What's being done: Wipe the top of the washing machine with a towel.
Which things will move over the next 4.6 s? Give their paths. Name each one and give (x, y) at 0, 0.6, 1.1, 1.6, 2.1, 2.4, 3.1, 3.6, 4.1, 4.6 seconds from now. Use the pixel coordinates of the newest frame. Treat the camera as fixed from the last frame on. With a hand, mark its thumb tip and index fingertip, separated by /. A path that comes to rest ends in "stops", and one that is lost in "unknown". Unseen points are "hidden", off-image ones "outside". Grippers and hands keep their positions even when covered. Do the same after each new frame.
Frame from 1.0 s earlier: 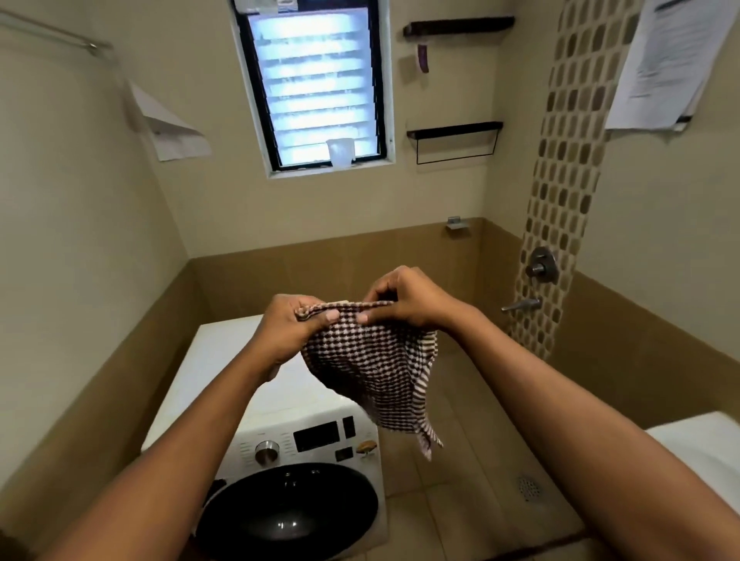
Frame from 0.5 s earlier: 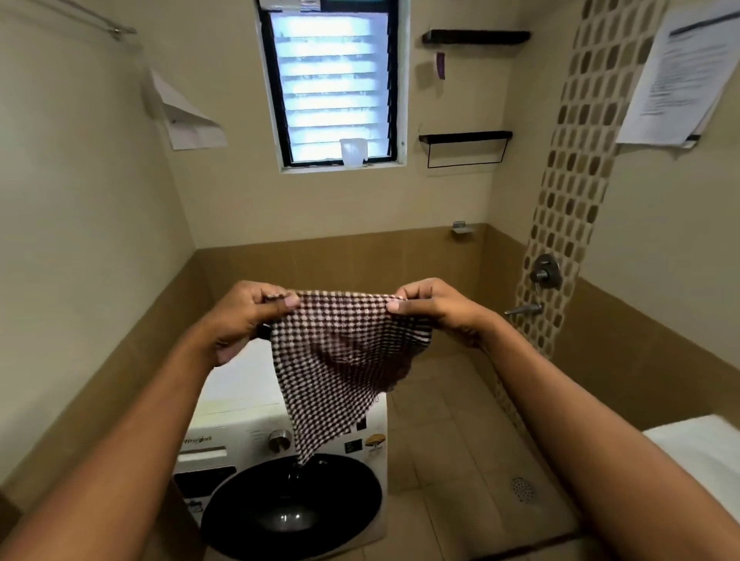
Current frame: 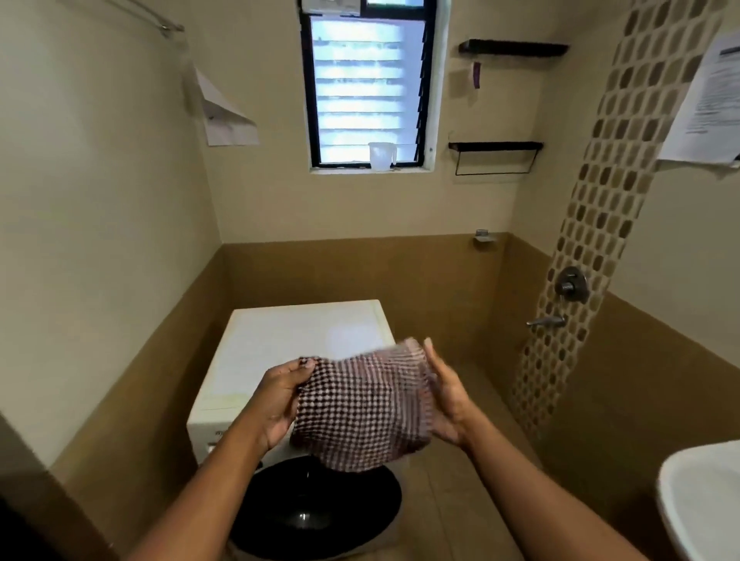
maroon and white checkered towel: (363, 405) (329, 378) (329, 382) (345, 378) (354, 385) (371, 381) (453, 396) (482, 336) (482, 274) (490, 210)
left hand: (314, 370)/(327, 369) (278, 359)/(281, 333) (281, 368)/(287, 349) (290, 333)/(297, 345) (343, 337)/(356, 352) (333, 338)/(337, 339) (461, 380)/(443, 365) (466, 333)/(462, 331) (469, 274)/(467, 271) (479, 209)/(476, 207)
right hand: (415, 347)/(382, 366) (382, 352)/(398, 328) (385, 360)/(380, 353) (394, 331)/(389, 343) (355, 332)/(351, 359) (378, 341)/(371, 347) (465, 388)/(456, 396) (497, 329)/(498, 325) (499, 269)/(500, 270) (508, 212)/(507, 208)

